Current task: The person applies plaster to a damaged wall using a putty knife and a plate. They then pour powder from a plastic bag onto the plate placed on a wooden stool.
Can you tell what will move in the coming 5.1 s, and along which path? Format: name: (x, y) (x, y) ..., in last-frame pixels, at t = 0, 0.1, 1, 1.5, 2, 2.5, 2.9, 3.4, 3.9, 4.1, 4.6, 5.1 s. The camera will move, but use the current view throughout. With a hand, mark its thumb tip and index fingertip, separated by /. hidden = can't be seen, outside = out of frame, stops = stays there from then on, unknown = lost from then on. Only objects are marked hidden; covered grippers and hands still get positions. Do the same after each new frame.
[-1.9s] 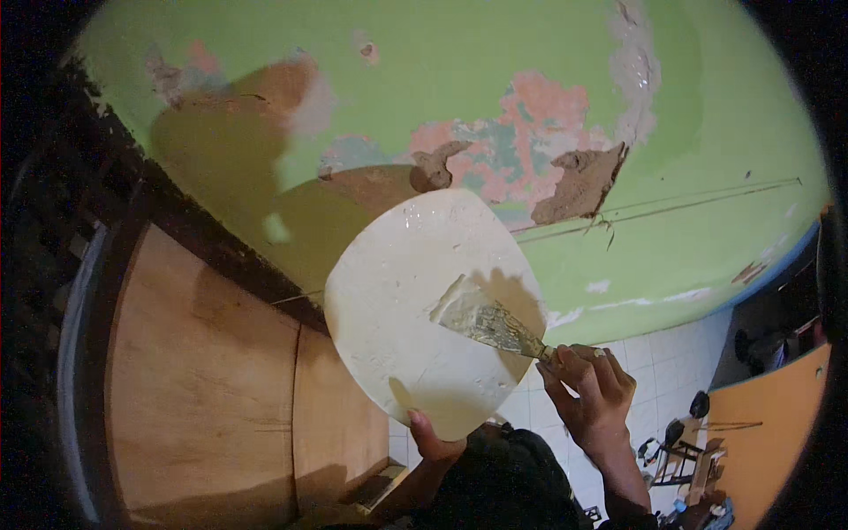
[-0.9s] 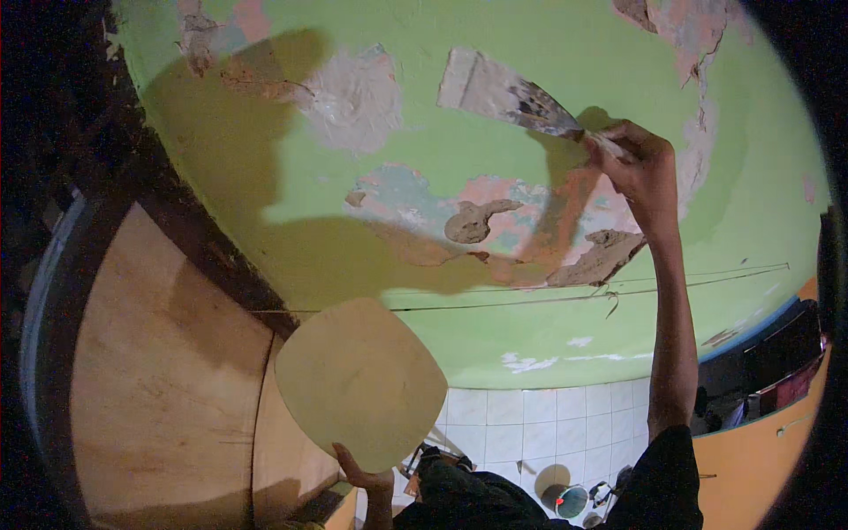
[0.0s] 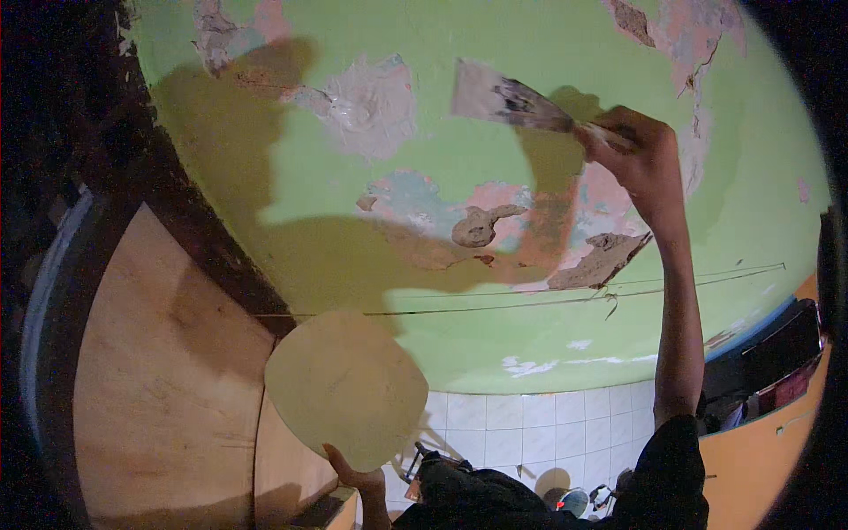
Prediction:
white rounded square plate: (346, 390) (339, 394) (308, 410) (305, 403) (321, 399) (353, 381) (396, 388) (379, 388) (408, 389) (404, 391) (400, 399) (388, 393)
putty knife with green-tipped handle: (550, 118) (574, 132) (550, 157) (528, 140) (510, 118) (607, 208) (580, 229) (527, 184) (647, 197) (667, 168) (643, 160) (629, 172)
left hand: (338, 449)/(327, 432) (335, 457)/(328, 437) (296, 468)/(289, 440) (290, 458)/(281, 435) (323, 455)/(289, 434) (333, 440)/(304, 414) (338, 428)/(349, 401) (329, 436)/(324, 403) (354, 432)/(352, 399) (386, 441)/(354, 415) (382, 464)/(345, 433) (337, 446)/(337, 409)
right hand: (588, 137)/(602, 141) (603, 156)/(612, 161) (571, 182)/(576, 178) (566, 168)/(570, 164) (546, 148)/(552, 144) (624, 237)/(622, 238) (594, 257)/(602, 253) (540, 221)/(554, 213) (647, 227)/(643, 229) (662, 188)/(648, 202) (635, 173)/(613, 190) (623, 190)/(605, 198)

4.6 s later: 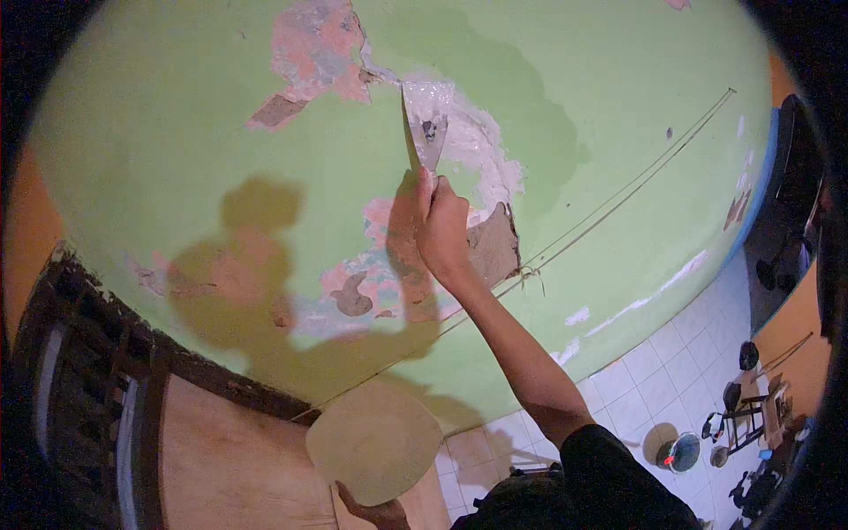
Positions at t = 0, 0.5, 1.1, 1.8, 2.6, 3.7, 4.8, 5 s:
white rounded square plate: (375, 441) (368, 440) (361, 451) (343, 453) (340, 467) (347, 474) stops
putty knife with green-tipped handle: (431, 154) (428, 174) (428, 143) (418, 156) (401, 168) (426, 146) (412, 141) (408, 139)
left hand: (374, 494)/(343, 477) (335, 487)/(336, 462) (327, 494)/(332, 475) (318, 494)/(319, 477) (321, 508)/(313, 490) (321, 518)/(323, 496) (326, 529)/(326, 506) (329, 527)/(327, 507)
right hand: (422, 174)/(428, 199) (424, 197)/(430, 209) (417, 201)/(442, 146) (396, 214)/(424, 163) (378, 230)/(411, 172) (378, 214)/(428, 155) (385, 203)/(417, 143) (382, 202)/(412, 143)

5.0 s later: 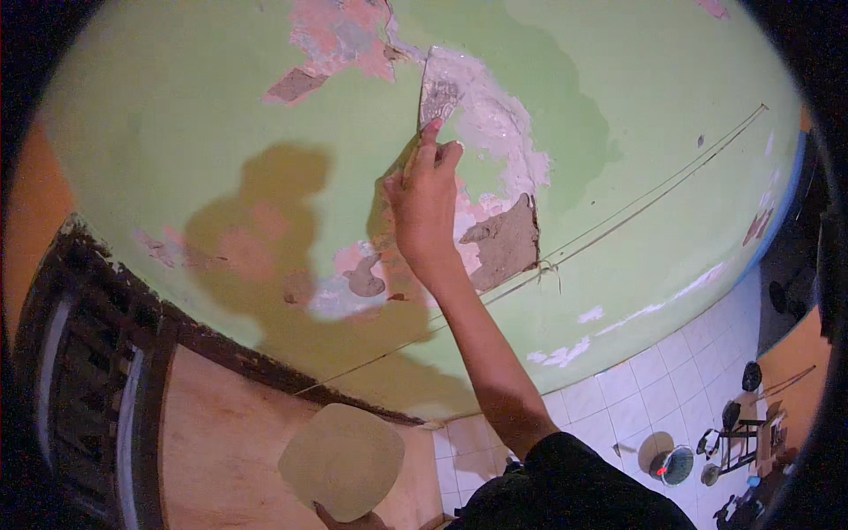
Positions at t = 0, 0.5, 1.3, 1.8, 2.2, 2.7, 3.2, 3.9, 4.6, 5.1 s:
white rounded square plate: (342, 461) (339, 463) (334, 466) (334, 463) (339, 464) (335, 460) (350, 447) (351, 448) (362, 433) (366, 435)
putty knife with green-tipped handle: (433, 119) (427, 148) (442, 123) (447, 159) (473, 148) (520, 139) (529, 149) (537, 167) (471, 129) (505, 137)
left hand: (321, 508)/(321, 486) (320, 505)/(315, 488) (306, 509)/(310, 488) (310, 507)/(309, 487) (331, 509)/(316, 492) (321, 509)/(310, 490) (325, 496)/(318, 473) (322, 494)/(318, 471) (338, 483)/(327, 461) (343, 481)/(330, 458)
right hand: (402, 183)/(437, 124) (403, 214)/(437, 153) (443, 141)/(425, 176) (448, 182)/(434, 221) (468, 175)/(472, 200) (527, 160)/(540, 175) (532, 169)/(551, 193) (543, 187)/(565, 214) (493, 155)/(519, 175) (518, 168)/(542, 191)

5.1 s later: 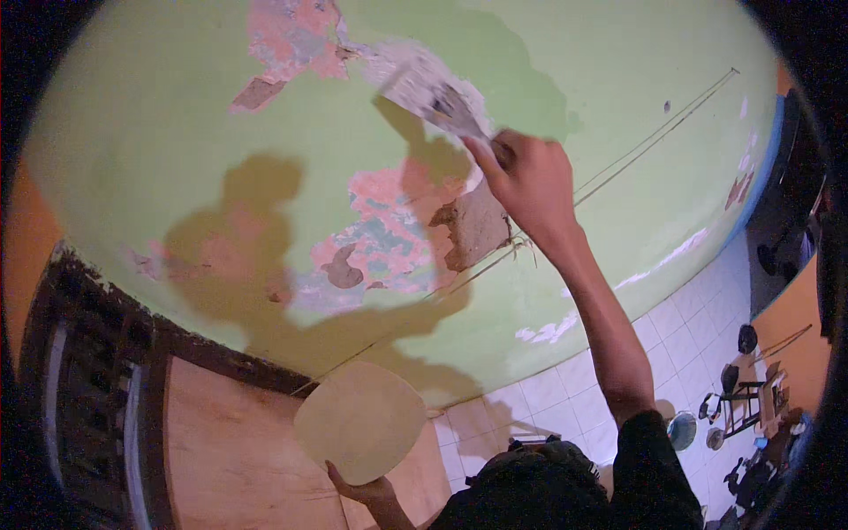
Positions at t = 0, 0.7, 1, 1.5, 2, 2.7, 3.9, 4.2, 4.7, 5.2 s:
white rounded square plate: (360, 423) (366, 417) (367, 418) (371, 408) (375, 418) (404, 418) (517, 369) (560, 352) (645, 359) (609, 360)
putty knife with green-tipped handle: (460, 119) (439, 95) (498, 143) (473, 110) (535, 310) (543, 388) (608, 446) (636, 485) (628, 518) (658, 433)
left hand: (343, 471)/(329, 450) (342, 468)/(332, 447) (341, 468)/(332, 445) (343, 456)/(335, 434) (345, 463)/(339, 443) (383, 462)/(367, 446) (453, 388)/(465, 372) (514, 359)/(519, 342) (622, 338)/(625, 333) (591, 348)/(596, 344)
right hand: (474, 147)/(501, 166) (452, 116)/(487, 137) (508, 161)/(532, 181) (488, 135)/(520, 162) (539, 320)/(545, 341) (548, 398)/(557, 410) (609, 457)/(604, 469) (634, 490)/(625, 502) (623, 524)/outside (647, 446)/(653, 446)

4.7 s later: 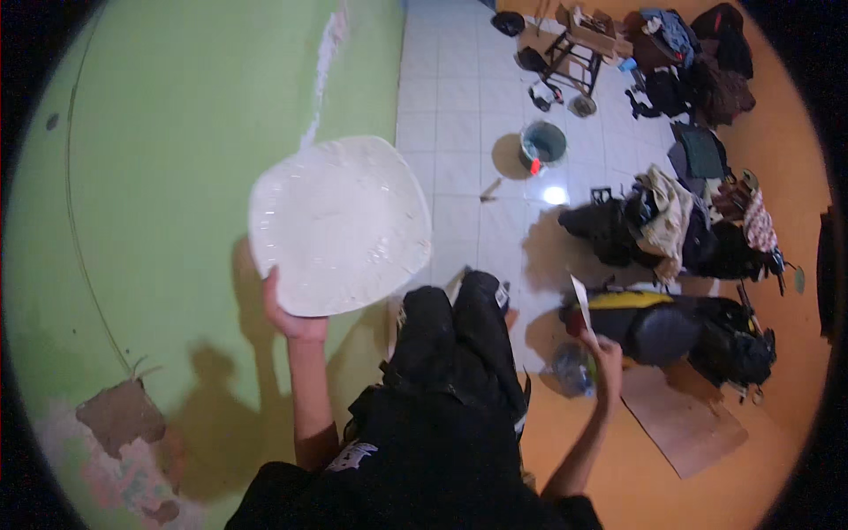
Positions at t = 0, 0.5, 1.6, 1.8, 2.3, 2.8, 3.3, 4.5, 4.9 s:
white rounded square plate: (341, 225) (383, 208) (386, 24) (389, 3) outside outside outside outside outside
putty knife with green-tipped handle: (587, 319) (508, 199) (429, 7) outside outside outside outside outside outside
left hand: (269, 273)/(282, 247) (353, 230)/(357, 216) (355, 39)/(359, 37) (359, 16)/(363, 14) (361, 2)/(362, 5) outside outside outside outside
right hand: (587, 335)/(588, 348) (514, 223)/(522, 213) (438, 15)/(439, 13) outside outside outside outside outside outside

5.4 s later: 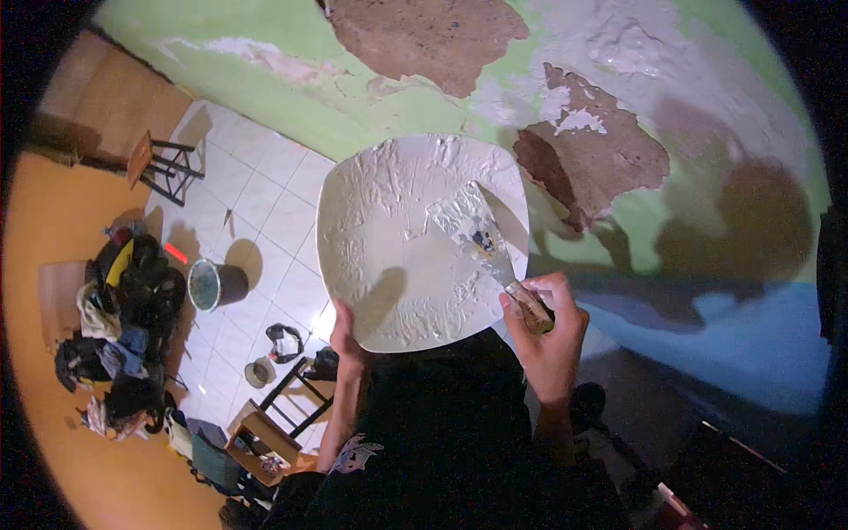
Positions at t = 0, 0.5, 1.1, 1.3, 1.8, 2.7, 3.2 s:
white rounded square plate: (423, 242) (458, 252) (444, 253) (446, 260) (453, 264) (435, 272) (426, 271)
putty knife with green-tipped handle: (498, 268) (516, 246) (504, 276) (509, 274) (520, 266) (574, 268) (584, 265)
left hand: (328, 299)/(354, 279) (427, 344)/(416, 297) (411, 348)/(400, 304) (410, 360)/(401, 313) (416, 370)/(412, 326) (310, 338)/(337, 307) (289, 331)/(315, 295)
right hand: (510, 299)/(531, 286) (516, 279)/(539, 279) (517, 312)/(537, 304) (519, 312)/(540, 306) (525, 304)/(550, 295) (590, 304)/(612, 285) (606, 296)/(625, 275)

